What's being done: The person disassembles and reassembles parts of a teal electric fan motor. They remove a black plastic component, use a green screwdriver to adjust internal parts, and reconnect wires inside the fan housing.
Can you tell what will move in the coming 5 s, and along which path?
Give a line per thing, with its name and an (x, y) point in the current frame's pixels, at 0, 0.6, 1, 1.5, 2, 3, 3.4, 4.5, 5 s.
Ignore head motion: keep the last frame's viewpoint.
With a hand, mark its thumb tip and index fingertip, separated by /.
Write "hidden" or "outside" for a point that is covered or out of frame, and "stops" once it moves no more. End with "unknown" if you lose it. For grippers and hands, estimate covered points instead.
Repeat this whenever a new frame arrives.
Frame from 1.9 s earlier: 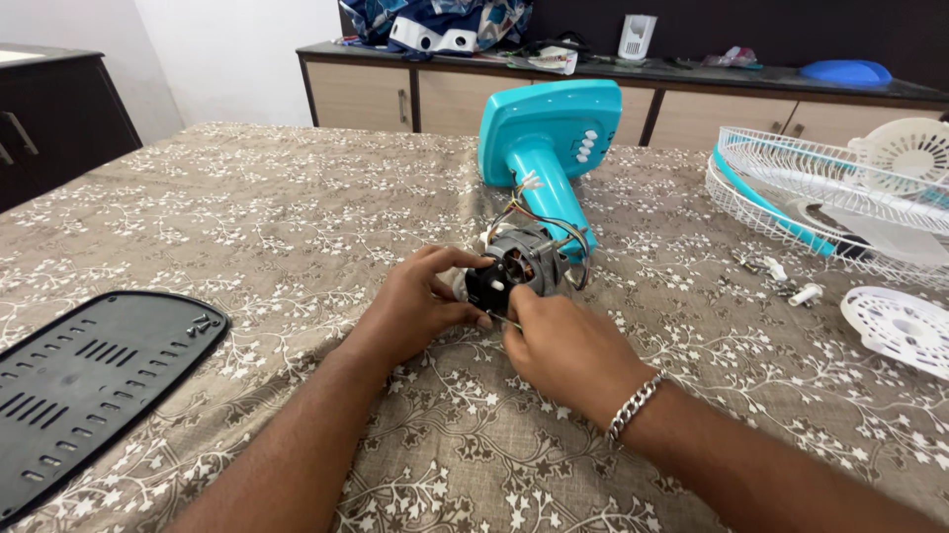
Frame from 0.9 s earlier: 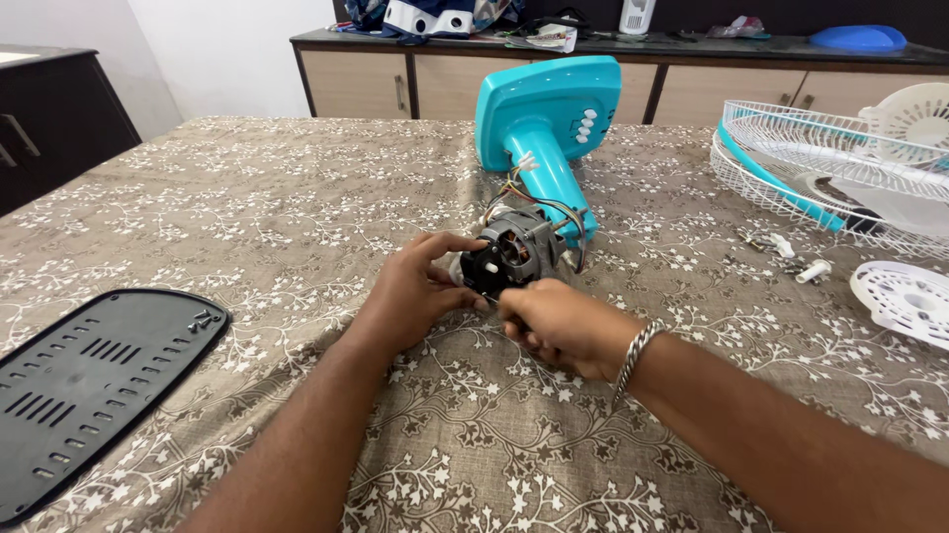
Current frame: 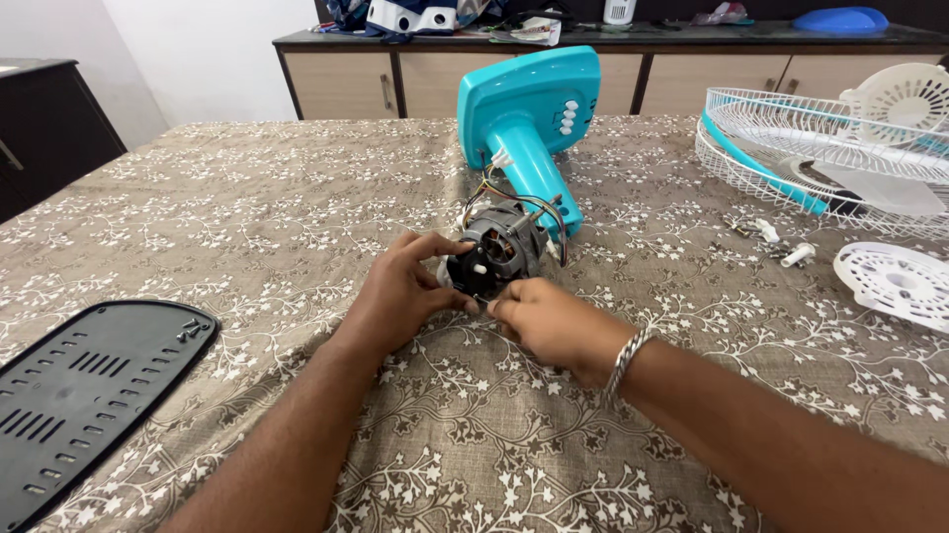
green screwdriver: (518, 315) (526, 318) (498, 310) (527, 323) hidden hidden (544, 210) (533, 255) (533, 256)
left hand: (471, 309)/(468, 248) (468, 307)/(466, 250) (472, 309)/(468, 250) (469, 307)/(466, 248) (471, 307)/(470, 247) (474, 309)/(463, 244) (475, 287)/(463, 246) (464, 257)/(466, 231) (462, 255)/(460, 244)
right hand: (487, 304)/(486, 324) (498, 308)/(515, 316) (505, 315)/(517, 318) (501, 300)/(491, 322) (502, 309)/(515, 313) (513, 259)/(502, 279) (532, 228)/(522, 205) (524, 271)/(523, 261) (519, 268)/(524, 261)

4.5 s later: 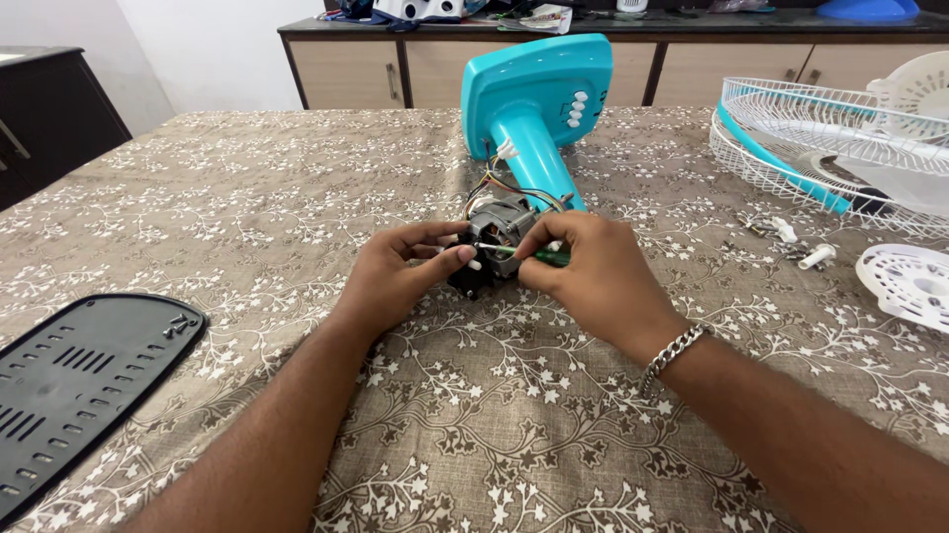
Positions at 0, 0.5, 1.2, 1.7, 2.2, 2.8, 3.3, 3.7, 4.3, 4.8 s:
green screwdriver: (535, 255) (536, 256) (527, 255) (519, 263) (508, 256) (505, 259) (585, 261) (633, 262) (744, 275) (744, 275)
left hand: (464, 255)/(466, 228) (461, 253)/(459, 241) (468, 261)/(463, 245) (473, 264)/(469, 243) (475, 267)/(472, 246) (475, 265)/(469, 244) (473, 264)/(472, 242) (468, 250)/(450, 210) (414, 203)/(425, 197) (490, 306)/(468, 217)
right hand: (526, 271)/(525, 260) (521, 269)/(526, 260) (520, 259)/(531, 259) (512, 266)/(534, 272) (510, 260)/(534, 255) (493, 263)/(521, 250) (494, 251)/(511, 286) (592, 231)/(591, 256) (679, 244)/(707, 213) (500, 283)/(561, 211)

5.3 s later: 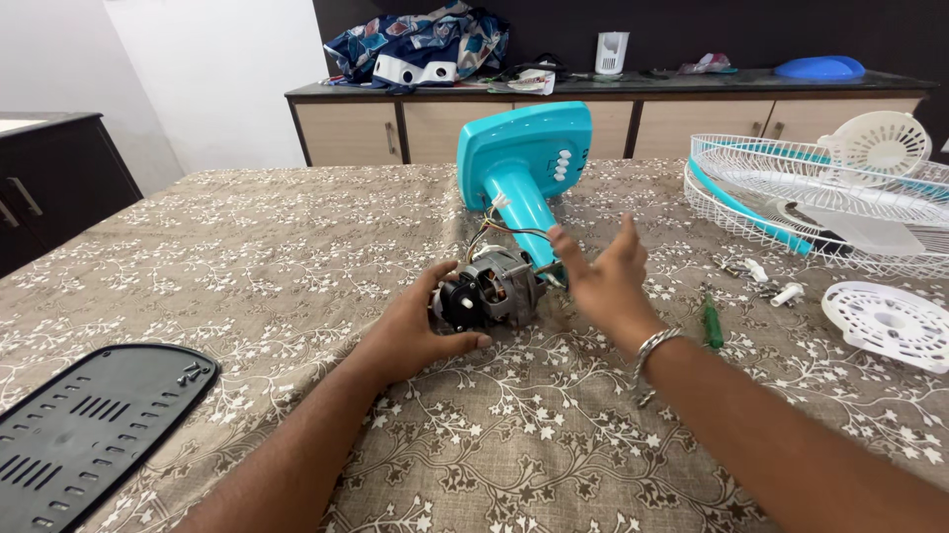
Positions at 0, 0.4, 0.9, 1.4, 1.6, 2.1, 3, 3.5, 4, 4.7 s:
grey fan motor with black gearbox: (486, 292) (488, 293) (490, 294) (490, 288) (495, 288) (481, 260) (501, 225) (500, 236) (473, 274) (481, 264)
left hand: (484, 348)/(453, 264) (479, 334)/(442, 256) (475, 352)/(450, 258) (476, 347)/(458, 272) (476, 344)/(457, 276) (487, 320)/(436, 228) (483, 279)/(399, 208) (427, 237)/(452, 248) (424, 243)/(480, 256) (425, 242)/(483, 241)
right hand: (551, 234)/(631, 215) (592, 225)/(585, 254) (498, 329)/(548, 269) (495, 329)/(546, 254) (497, 316)/(534, 262) (498, 290)/(511, 252) (536, 234)/(507, 247) (529, 250)/(520, 251) (503, 287)/(498, 256) (717, 288)/(691, 282)

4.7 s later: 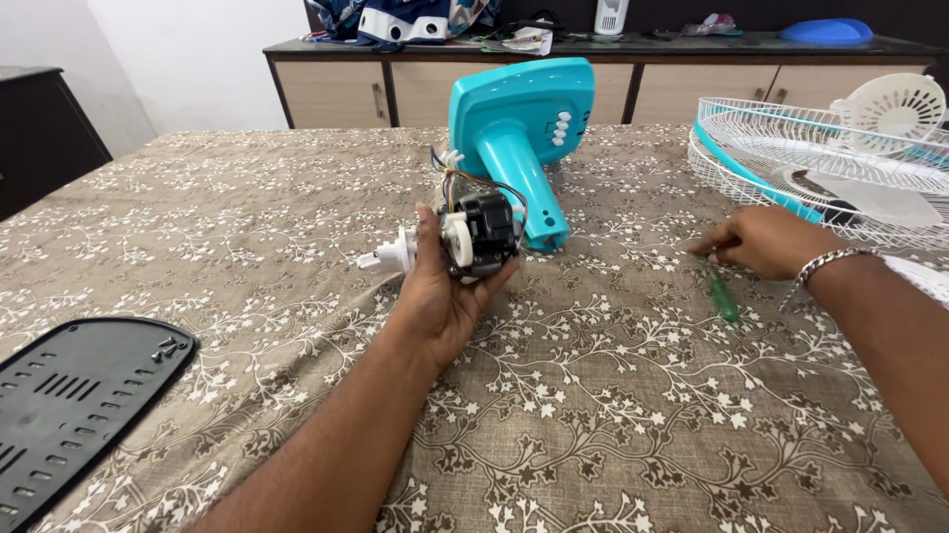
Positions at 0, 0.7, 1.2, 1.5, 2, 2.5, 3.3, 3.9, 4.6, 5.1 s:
grey fan motor with black gearbox: (477, 234) (448, 234) (476, 242) (484, 247) (493, 253) (495, 251) (471, 238) (447, 233) (455, 234) (456, 238)
green screwdriver: (721, 293) (721, 293) (721, 293) (721, 293) (721, 293) (721, 293) (721, 293) (718, 293) (515, 173) (460, 351)
small metal screw: hidden hidden (484, 191) (495, 206) (499, 217) (500, 215) hidden hidden hidden hidden
left hand: (417, 210)/(480, 210) (397, 212)/(451, 213) (447, 222)/(460, 215) (457, 231)/(434, 211) (466, 230)/(445, 208) (470, 233)/(447, 211) (440, 218)/(465, 214) (410, 225)/(444, 205) (417, 223)/(450, 219) (424, 226)/(439, 219)
right hand: (722, 262)/(695, 255) (710, 245)/(714, 237) (503, 198)/(501, 189) (501, 220)/(506, 194) (507, 235)/(510, 209) (505, 232)/(509, 208) (542, 176)/(573, 169) (692, 282)/(714, 286) (488, 164)/(495, 156) (499, 217)/(496, 216)

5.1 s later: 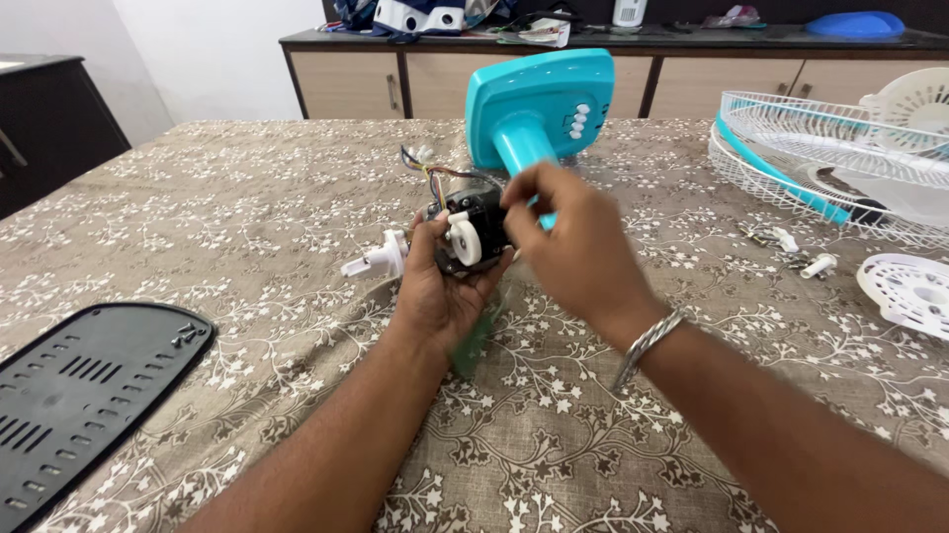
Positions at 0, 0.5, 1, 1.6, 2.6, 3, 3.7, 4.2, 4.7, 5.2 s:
green screwdriver: (473, 343) (473, 343) (583, 296) (513, 121) (510, 164) (507, 162) (507, 155) (485, 162) (496, 163) (484, 184)
left hand: (438, 216)/(452, 210) (434, 216)/(446, 208) (439, 213)/(466, 209) (416, 201)/(451, 197) (421, 200)/(435, 194) (421, 199)/(443, 193) (421, 202)/(442, 197) (433, 204)/(443, 198) (440, 204)/(454, 198) (435, 204)/(452, 198)
right hand: (516, 208)/(513, 207) (526, 385)/(548, 326) (596, 281)/(592, 283) (532, 108)/(537, 78) (500, 156)/(538, 140) (495, 159)/(532, 142) (488, 148)/(513, 106) (488, 140)/(468, 102) (514, 148)/(501, 111) (495, 156)/(478, 125)

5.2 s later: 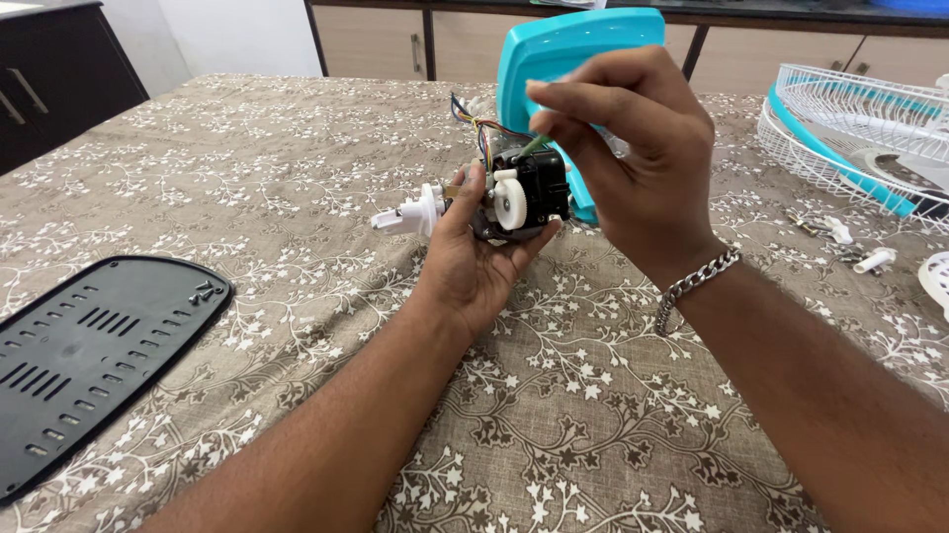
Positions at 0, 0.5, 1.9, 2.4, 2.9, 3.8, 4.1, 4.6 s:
green screwdriver: (541, 139) (560, 115) (561, 127) (554, 118) (542, 138) (572, 114) (564, 118) (579, 118)
right hand: (549, 111)/(535, 71) (567, 114)/(559, 49) (520, 135)/(521, 55) (560, 128)/(560, 28) (540, 121)/(532, 54) (589, 107)/(591, 37) (566, 112)/(565, 63) (583, 115)/(596, 70)

